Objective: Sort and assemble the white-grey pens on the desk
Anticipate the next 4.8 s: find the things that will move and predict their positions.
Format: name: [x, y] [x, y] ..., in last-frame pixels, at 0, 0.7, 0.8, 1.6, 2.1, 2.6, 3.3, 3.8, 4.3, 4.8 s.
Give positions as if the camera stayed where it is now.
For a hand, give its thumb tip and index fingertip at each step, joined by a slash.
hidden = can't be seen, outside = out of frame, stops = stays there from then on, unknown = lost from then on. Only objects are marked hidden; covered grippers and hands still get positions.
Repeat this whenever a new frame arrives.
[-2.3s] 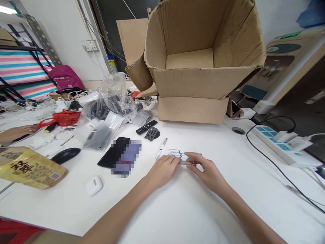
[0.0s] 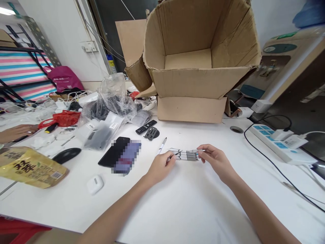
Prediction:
white pen barrel: [168, 159] [164, 158] [164, 158] [161, 155] [164, 158] hidden hidden hidden hidden hidden
black pen refill: [176, 154] [170, 151] [170, 151] [167, 146] [171, 149] [177, 156] [183, 161] [182, 163] [183, 165] [184, 156]
left hand: [175, 156]/[173, 163] [172, 153]/[174, 158] [172, 153]/[174, 157] [169, 150]/[169, 155] [171, 152]/[170, 158] [175, 159]/[174, 161] [178, 164]/[178, 162] [179, 165]/[178, 164] [179, 167]/[178, 167] [174, 157]/[175, 157]
right hand: [199, 151]/[198, 151] [206, 154]/[206, 154] [203, 155]/[205, 157] [177, 179]/[170, 184] [182, 172]/[181, 177] [190, 161]/[188, 164] [190, 161]/[188, 159] [187, 163]/[185, 162] [186, 162]/[188, 173] [192, 154]/[194, 163]

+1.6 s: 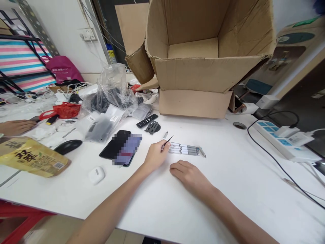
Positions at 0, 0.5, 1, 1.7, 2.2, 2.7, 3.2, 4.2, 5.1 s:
black pen refill: [168, 140] [172, 143] [178, 150] [183, 155] [183, 157] [183, 159] [185, 150] [183, 152] [183, 152]
left hand: [170, 144]/[170, 149] [172, 146]/[171, 152] [175, 153]/[175, 154] [178, 158]/[179, 156] [179, 159]/[178, 158] [179, 161]/[178, 160] [175, 151]/[176, 151] [171, 146]/[164, 157] [170, 145]/[163, 156]
right hand: [177, 172]/[170, 177] [182, 166]/[181, 170] [191, 156]/[189, 158] [191, 155]/[189, 154] [187, 157]/[185, 156] [186, 156]/[189, 167] [194, 149]/[195, 158] stops

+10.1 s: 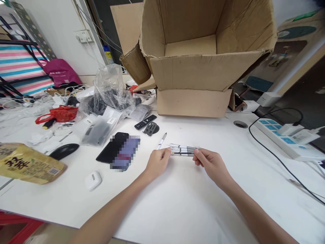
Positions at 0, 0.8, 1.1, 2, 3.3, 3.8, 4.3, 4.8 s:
right hand: [195, 150]/[195, 162] [193, 152]/[193, 159] [193, 152]/[193, 157] [193, 152]/[194, 157] [192, 154]/[194, 159] [193, 151]/[201, 167] [192, 153]/[194, 157] [194, 151]/[197, 166]

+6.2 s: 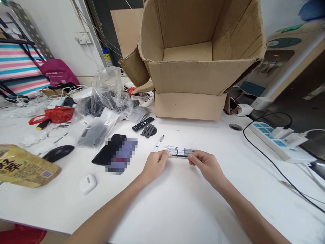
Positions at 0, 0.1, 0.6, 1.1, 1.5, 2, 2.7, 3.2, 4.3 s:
left hand: [167, 151]/[161, 163] [167, 151]/[161, 163] [167, 150]/[161, 162] [167, 150]/[161, 162] [167, 150]/[161, 162] [167, 150]/[161, 162] [167, 150]/[160, 162] [172, 157]/[167, 169] [169, 155]/[164, 166]
right hand: [188, 154]/[191, 164] [188, 155]/[189, 160] [188, 155]/[189, 162] [189, 154]/[189, 165] [190, 152]/[190, 165] [190, 152]/[190, 164] [188, 155]/[188, 161] [184, 159]/[184, 165] [205, 154]/[205, 155]

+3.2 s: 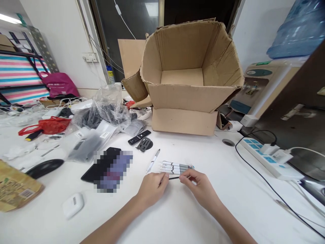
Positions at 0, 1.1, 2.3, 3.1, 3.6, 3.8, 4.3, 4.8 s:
white pen barrel: [161, 181] hidden [168, 179] [174, 181] [174, 180] [169, 184] [169, 186] [176, 182]
grey pen grip section: hidden [197, 167] [177, 179] [178, 181] [179, 180] [176, 183] [176, 184] [180, 182]
left hand: [167, 174]/[162, 187] [165, 171]/[159, 184] [168, 173]/[163, 187] [174, 182]/[172, 186] [175, 183]/[174, 186] [178, 188]/[175, 180] [179, 190]/[176, 181] [175, 184]/[176, 184]
right hand: [179, 176]/[179, 182] [201, 170]/[201, 171] [182, 181]/[181, 181] [179, 180]/[182, 189] [178, 181]/[179, 187] [179, 179]/[186, 194] [181, 178]/[189, 190] [179, 181]/[180, 188]

